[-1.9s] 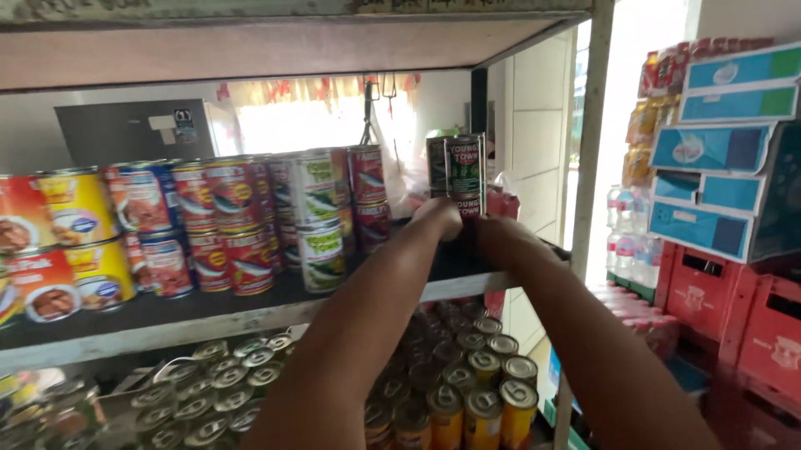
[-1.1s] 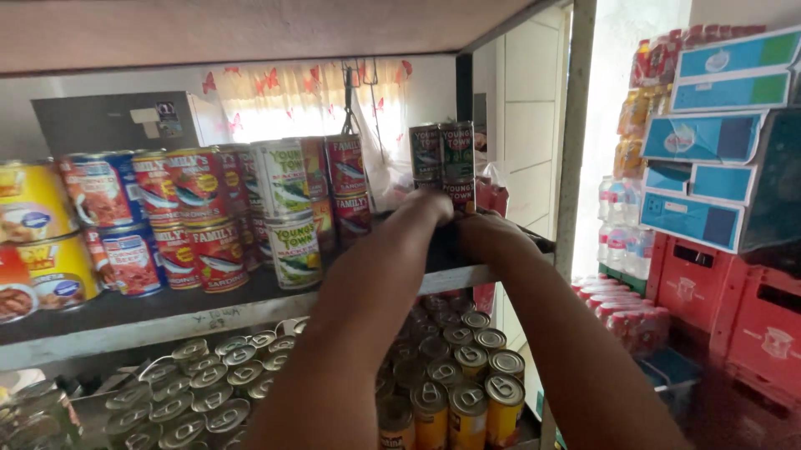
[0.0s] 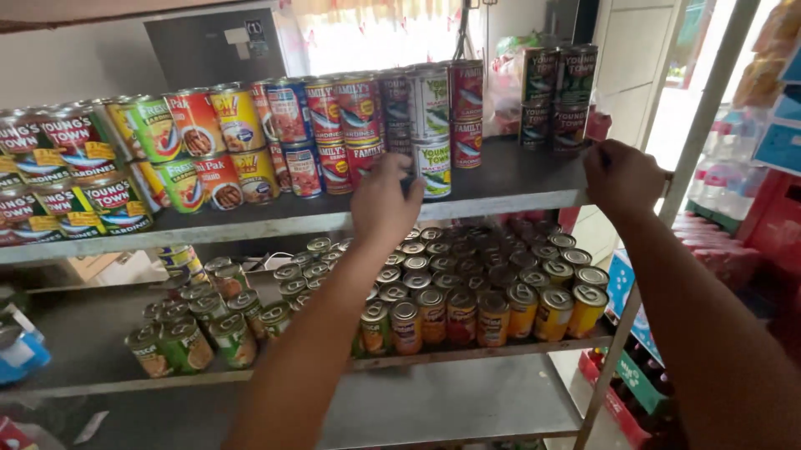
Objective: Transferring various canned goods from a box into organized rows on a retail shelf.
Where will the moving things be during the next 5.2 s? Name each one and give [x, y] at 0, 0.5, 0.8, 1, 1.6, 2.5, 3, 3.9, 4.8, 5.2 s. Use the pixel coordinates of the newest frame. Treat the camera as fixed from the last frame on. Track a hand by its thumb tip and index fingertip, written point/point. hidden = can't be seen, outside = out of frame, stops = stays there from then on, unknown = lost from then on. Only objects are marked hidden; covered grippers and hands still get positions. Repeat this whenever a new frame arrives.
white and green Young's Town can: [431, 104] [436, 103] [458, 97] [468, 92] [475, 90] [472, 95] stops
white and green Young's Town can: [433, 170] [439, 168] [456, 162] [465, 157] [473, 150] stops
dark green Young's Town sardine can: [396, 100] [396, 100] [396, 100] [396, 100] [396, 100] [414, 99] [415, 100] [507, 70] [536, 82] [541, 80]
dark green Young's Town sardine can: [397, 143] [397, 143] [397, 143] hidden hidden hidden [426, 164] [515, 154] [538, 136] [543, 130]
left hand: [421, 181]/[403, 162] [446, 174]/[421, 161] [443, 173]/[446, 161] [427, 156]/[433, 147] [423, 167]/[431, 160] [434, 183]/[437, 185] [441, 156]/[384, 118] [524, 135]/[491, 109] [548, 133]/[508, 112] [553, 131]/[516, 110]
right hand: [589, 150]/[596, 153] [493, 182]/[503, 172] [461, 184]/[487, 157] [461, 181]/[486, 154] [468, 166]/[494, 164] [472, 170]/[494, 165] [484, 149]/[503, 160] [557, 126]/[558, 123] [553, 166]/[556, 162] [551, 167]/[561, 141]

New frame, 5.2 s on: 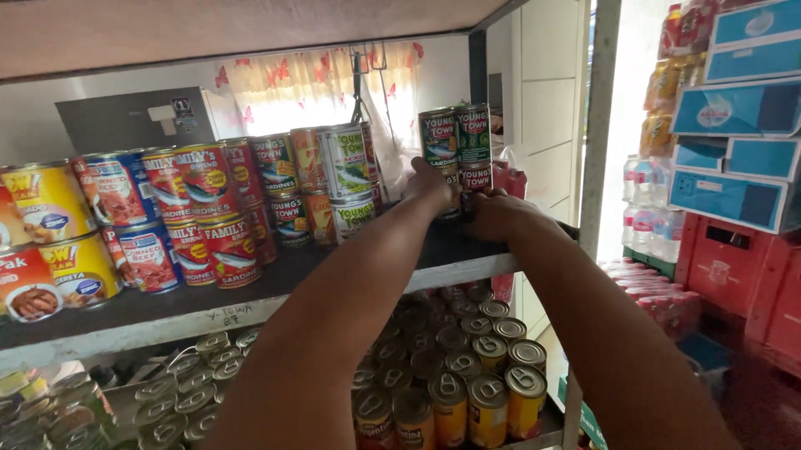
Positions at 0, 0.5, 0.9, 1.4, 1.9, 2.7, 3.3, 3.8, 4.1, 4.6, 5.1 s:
white and green Young's Town can: [347, 161] [347, 161] [347, 161] [347, 161] [360, 165] [424, 151] [489, 134] [490, 135] [493, 128] [483, 131] [483, 131]
white and green Young's Town can: [353, 217] [353, 217] [353, 217] [353, 217] [367, 242] [423, 225] [486, 200] [490, 188] [490, 186] [475, 192] [456, 201]
left hand: [461, 188]/[421, 168] [465, 184]/[424, 162] [465, 176]/[415, 152] [470, 231]/[458, 233] [361, 249]/[342, 241] [387, 271]/[385, 254] [447, 246]/[448, 244] [479, 221]/[483, 215] [469, 230]/[470, 221] [333, 255]/[335, 242] [320, 254]/[318, 250]
right hand: [461, 228]/[471, 198] [462, 230]/[459, 203] [463, 248]/[463, 226] [474, 210]/[483, 204] [430, 223]/[439, 207] [418, 237]/[443, 212] [481, 211]/[502, 192] [506, 192]/[512, 193] [481, 193]/[529, 162] [468, 186]/[494, 174] [298, 204]/[330, 170]

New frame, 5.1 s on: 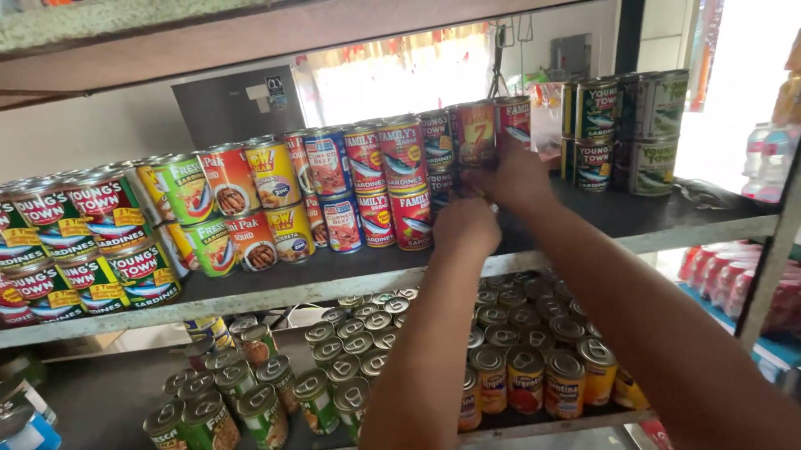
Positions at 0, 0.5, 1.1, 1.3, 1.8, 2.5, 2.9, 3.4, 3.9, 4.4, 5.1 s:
red and yellow Lucky 7 can: [476, 134] [472, 133] [495, 136] [494, 140] [483, 147] [560, 120] [432, 169] [361, 220] [361, 235] stops
red and yellow Lucky 7 can: [471, 188] [471, 188] [486, 196] [489, 196] [496, 196] [508, 196] [365, 206] [320, 223] [320, 242] stops
left hand: [486, 220]/[479, 217] [482, 220]/[483, 220] [488, 206]/[455, 186] [490, 201]/[441, 146] [478, 197]/[442, 149] [524, 212]/[479, 142] [377, 203]/[343, 173] [326, 224]/[301, 202] [475, 210]/[476, 196] [492, 127]/[482, 114] [499, 108]/[491, 93]
right hand: [470, 177]/[492, 148] [459, 179]/[499, 140] [470, 184]/[493, 166] [471, 183]/[488, 165] [472, 193]/[464, 169] [524, 157]/[527, 139] [407, 206]/[425, 167] [350, 255]/[380, 229] [520, 201]/[534, 200] [528, 209]/[532, 205] [514, 187]/[542, 152]

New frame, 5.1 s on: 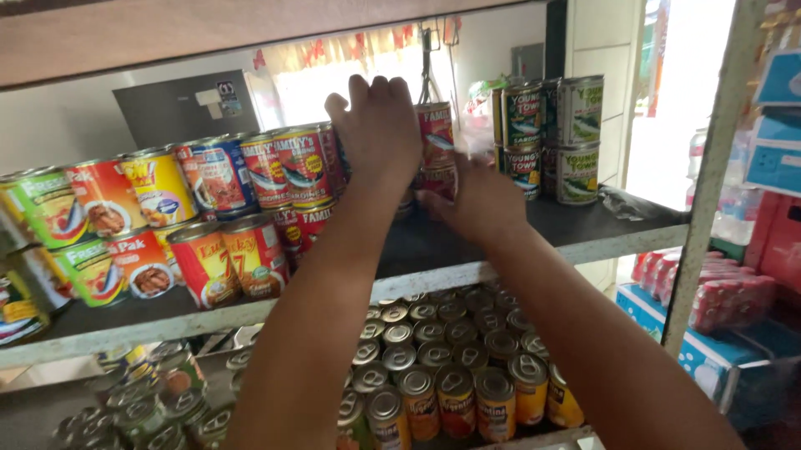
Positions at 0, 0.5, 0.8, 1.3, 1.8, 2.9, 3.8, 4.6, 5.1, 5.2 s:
dark red Young's Town sardine can: hidden [446, 210] [445, 203] [448, 207] [448, 210] [428, 151] [490, 138] [523, 118] stops
dark red Young's Town sardine can: hidden hidden hidden [412, 223] [411, 220] [433, 231] [493, 207] [526, 179] stops
left hand: [400, 110]/[391, 94] [412, 154]/[411, 158] [402, 165]/[394, 166] [413, 179]/[417, 165] [429, 230]/[385, 185] [453, 250]/[421, 187] [461, 252]/[452, 225] [523, 202]/[505, 206] [529, 207]/[513, 190] [510, 221]/[494, 201]
right hand: [423, 200]/[455, 160] [428, 212]/[467, 175] [427, 208]/[468, 175] [430, 206]/[478, 172] [432, 225]/[475, 167] [419, 182]/[457, 127] [482, 193]/[506, 173] [557, 202]/[588, 128] [559, 199]/[591, 132] [558, 182]/[592, 145]

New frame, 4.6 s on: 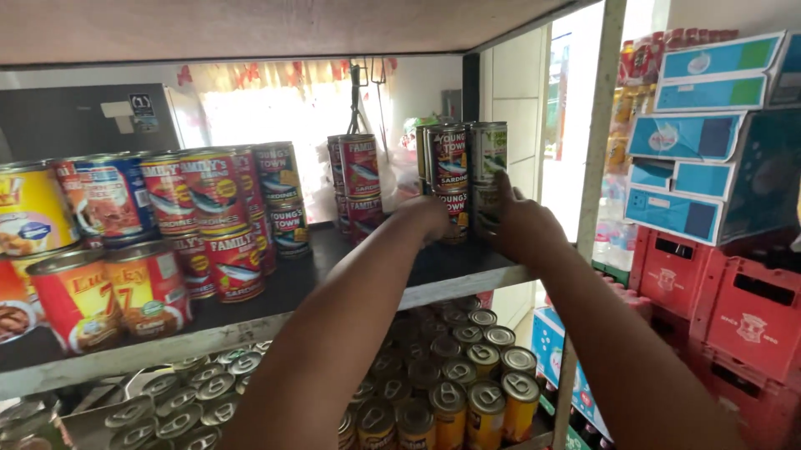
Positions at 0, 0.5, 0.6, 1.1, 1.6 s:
left hand: [453, 233]/[437, 235] [458, 237]/[443, 221] [440, 250]/[426, 231] [366, 260]/[359, 261] [344, 289]/[343, 287]
right hand: [481, 233]/[506, 167] [482, 230]/[508, 171] [481, 215]/[509, 183] [406, 201]/[416, 191] [285, 203]/[327, 199]

